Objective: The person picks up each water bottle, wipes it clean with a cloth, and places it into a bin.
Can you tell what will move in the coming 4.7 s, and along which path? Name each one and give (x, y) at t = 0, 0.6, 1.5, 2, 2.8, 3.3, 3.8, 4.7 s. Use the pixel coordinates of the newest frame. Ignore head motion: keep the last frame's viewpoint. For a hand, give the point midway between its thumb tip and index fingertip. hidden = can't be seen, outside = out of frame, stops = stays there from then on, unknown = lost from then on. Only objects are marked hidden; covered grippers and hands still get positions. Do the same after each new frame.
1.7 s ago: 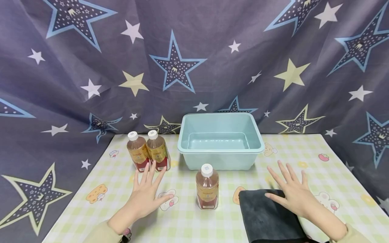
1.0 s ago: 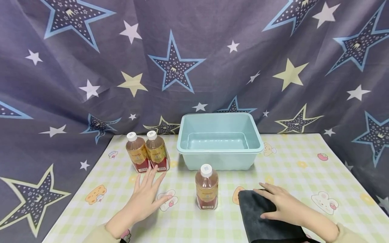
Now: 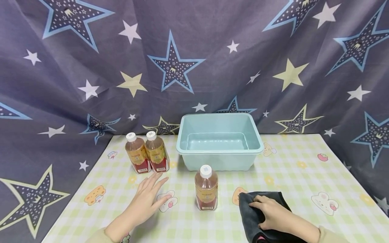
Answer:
dark gray cloth: (264, 218) (263, 218) (258, 215) (254, 210) (243, 203) (235, 198) (227, 197) (231, 208)
left hand: (166, 186) (167, 187) (180, 179) (192, 175) (203, 174) stops
right hand: (246, 215) (248, 215) (243, 202) (240, 196) (233, 186) (226, 180) (217, 179) (220, 192)

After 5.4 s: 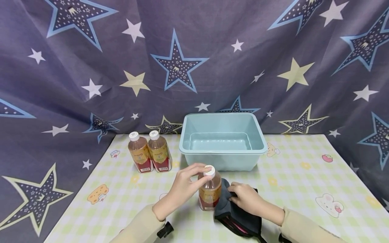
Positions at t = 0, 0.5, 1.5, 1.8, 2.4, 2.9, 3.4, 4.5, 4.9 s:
dark gray cloth: (235, 213) (234, 202) (234, 211) (235, 214) (234, 209) (233, 201) (232, 202) (235, 212) (241, 211)
right hand: (223, 196) (224, 183) (223, 194) (224, 197) (224, 193) (223, 185) (223, 187) (224, 197) (231, 195)

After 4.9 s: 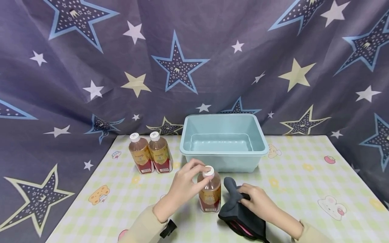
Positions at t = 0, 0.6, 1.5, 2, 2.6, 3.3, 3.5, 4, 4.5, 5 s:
dark gray cloth: (241, 213) (247, 212) (247, 212) (246, 212) (240, 203) (231, 199) (231, 201) (232, 208) (234, 216) (231, 203)
right hand: (232, 196) (240, 196) (239, 196) (238, 196) (231, 186) (223, 182) (223, 185) (223, 191) (224, 198) (223, 186)

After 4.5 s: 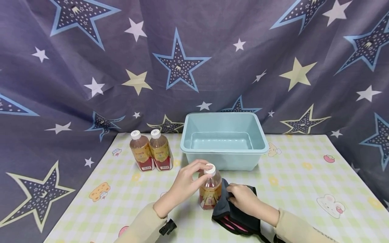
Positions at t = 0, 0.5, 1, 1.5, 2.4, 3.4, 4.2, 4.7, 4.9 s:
dark gray cloth: (234, 213) (231, 201) (230, 200) (232, 209) (232, 200) (231, 207) (233, 210) (240, 210) (241, 211)
right hand: (224, 196) (223, 184) (223, 184) (223, 192) (223, 184) (222, 191) (225, 194) (234, 195) (236, 195)

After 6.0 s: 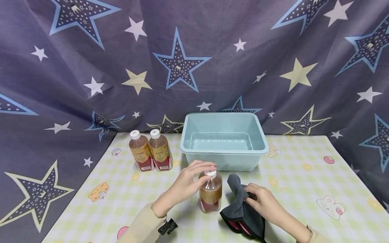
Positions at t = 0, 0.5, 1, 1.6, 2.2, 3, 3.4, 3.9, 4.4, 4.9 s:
dark gray cloth: (243, 211) (241, 206) (236, 198) (230, 203) (232, 212) (230, 207) (229, 202) (229, 203) (231, 210) (231, 212)
right hand: (238, 196) (236, 190) (228, 182) (223, 186) (223, 195) (222, 190) (222, 186) (222, 187) (223, 193) (223, 195)

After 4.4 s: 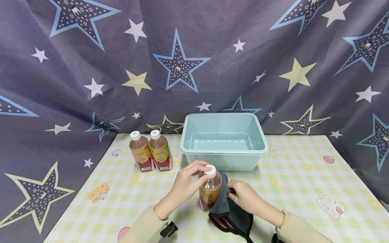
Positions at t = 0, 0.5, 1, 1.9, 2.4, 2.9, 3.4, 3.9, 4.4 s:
dark gray cloth: (231, 210) (232, 212) (231, 204) (230, 209) (231, 212) (232, 212) (239, 212) stops
right hand: (223, 193) (223, 194) (224, 188) (223, 192) (223, 196) (225, 195) (234, 196) stops

